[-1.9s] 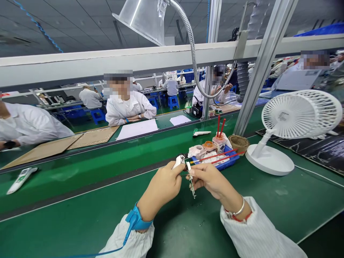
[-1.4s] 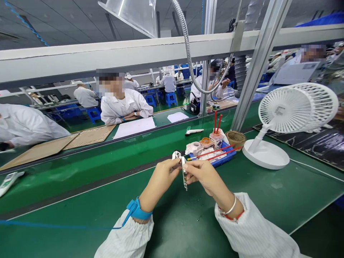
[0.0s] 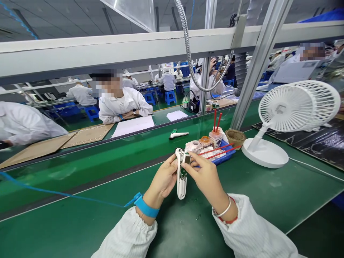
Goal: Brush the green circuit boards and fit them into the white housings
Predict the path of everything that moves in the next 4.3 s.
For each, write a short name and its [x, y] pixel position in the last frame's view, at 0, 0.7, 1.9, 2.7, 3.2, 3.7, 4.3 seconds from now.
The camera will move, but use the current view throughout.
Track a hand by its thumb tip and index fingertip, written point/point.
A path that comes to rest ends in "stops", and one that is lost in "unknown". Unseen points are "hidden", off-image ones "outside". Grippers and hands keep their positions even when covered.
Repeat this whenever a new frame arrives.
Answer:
white housing with wired green circuit board: [182, 174] [183, 174] [179, 174] [177, 169] [180, 170] [180, 169] [182, 168]
left hand: [182, 160]/[184, 151] [180, 158]/[186, 152] [183, 164]/[179, 161] [181, 184]/[177, 170] [186, 189]/[186, 176] [188, 188]/[188, 174] [187, 176]/[185, 166]
right hand: [183, 163]/[186, 151] [183, 167]/[183, 154] [185, 169]/[180, 160] [184, 183]/[184, 174] [186, 178]/[187, 175] [187, 176]/[183, 177] [189, 171]/[191, 165]

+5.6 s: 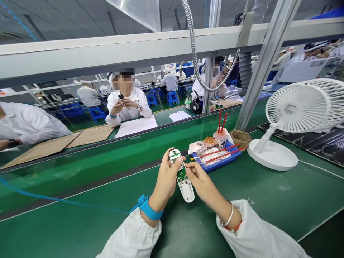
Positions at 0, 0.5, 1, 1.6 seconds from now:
left hand: [181, 156]/[175, 148] [184, 159]/[176, 150] [189, 162]/[181, 152] [189, 163]/[182, 154]
right hand: [186, 167]/[185, 169] [180, 174]/[179, 169] [179, 174]/[178, 171] [178, 175]/[178, 173]

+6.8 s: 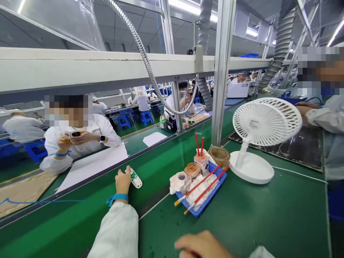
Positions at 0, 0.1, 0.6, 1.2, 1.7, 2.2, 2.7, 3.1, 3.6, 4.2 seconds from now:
red-handled brush: [207, 190] [207, 190] [209, 189] [228, 175] [239, 144] [190, 168] [199, 183] [197, 180] [203, 161] [192, 160]
left hand: [129, 167]/[125, 168] [125, 169]/[121, 170] [151, 202]/[153, 219] [147, 219]/[152, 210] [199, 238]/[194, 218] [197, 236]/[199, 227] [198, 235]/[201, 215] [195, 237]/[200, 217] [175, 227]/[170, 247] [169, 222]/[168, 245]
right hand: [180, 252]/[176, 250] [194, 216]/[189, 224] [212, 180]/[215, 184] [224, 178]/[236, 178] [225, 146]/[229, 145] [190, 175]/[186, 179] [195, 184]/[188, 189] [195, 181]/[190, 187] [198, 167]/[197, 171] [189, 167]/[189, 169]

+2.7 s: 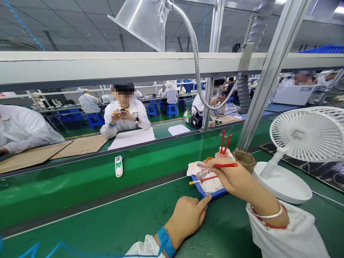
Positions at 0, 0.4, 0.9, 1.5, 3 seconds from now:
red-handled brush: [218, 166] [216, 163] [226, 150] [215, 149] [222, 164]
left hand: [204, 208]/[211, 196] [202, 208]/[210, 197] [187, 195]/[181, 207] [183, 190]/[179, 205] [182, 190]/[182, 203]
right hand: [214, 165]/[207, 167] [215, 163]/[209, 166] [221, 153]/[219, 155] [210, 153]/[210, 155] [226, 168]/[216, 170]

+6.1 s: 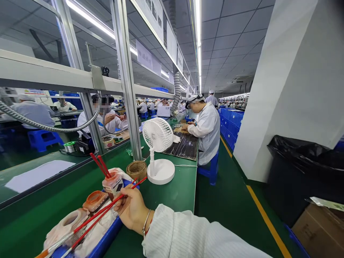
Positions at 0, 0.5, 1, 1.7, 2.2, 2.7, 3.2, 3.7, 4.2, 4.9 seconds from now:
red-handled brush: [99, 213] [99, 214] [109, 210] [107, 213] [109, 217] [104, 219] [106, 218] [109, 214] [111, 211] [108, 214]

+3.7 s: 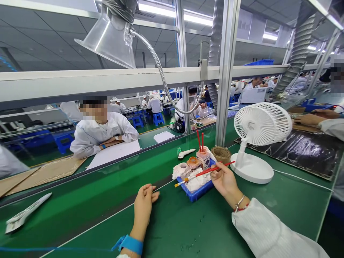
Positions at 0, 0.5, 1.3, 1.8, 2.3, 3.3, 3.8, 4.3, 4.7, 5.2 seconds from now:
red-handled brush: [205, 173] [206, 171] [204, 172] [202, 172] [202, 172] [228, 173] [230, 177] [232, 184] [234, 188] [237, 183]
white housing with wired green circuit board: [187, 153] [187, 153] [173, 151] [168, 153] [160, 154] [154, 140] [156, 160] [164, 170] [165, 171] [162, 164]
left hand: [152, 183]/[152, 188] [160, 165]/[157, 164] [169, 158]/[168, 159] [160, 159]/[159, 167] [148, 155]/[150, 158] [151, 161]/[153, 158] [160, 165]/[162, 164] [173, 168]/[175, 172] [173, 169]/[176, 172] [168, 167]/[171, 168]
right hand: [215, 163]/[219, 165] [219, 161]/[221, 162] [217, 162]/[219, 163] [217, 162]/[219, 163] [217, 161]/[219, 163] [221, 170]/[227, 168] [221, 171]/[223, 169] [228, 180]/[232, 179] [224, 183]/[229, 181] [226, 178]/[233, 177]

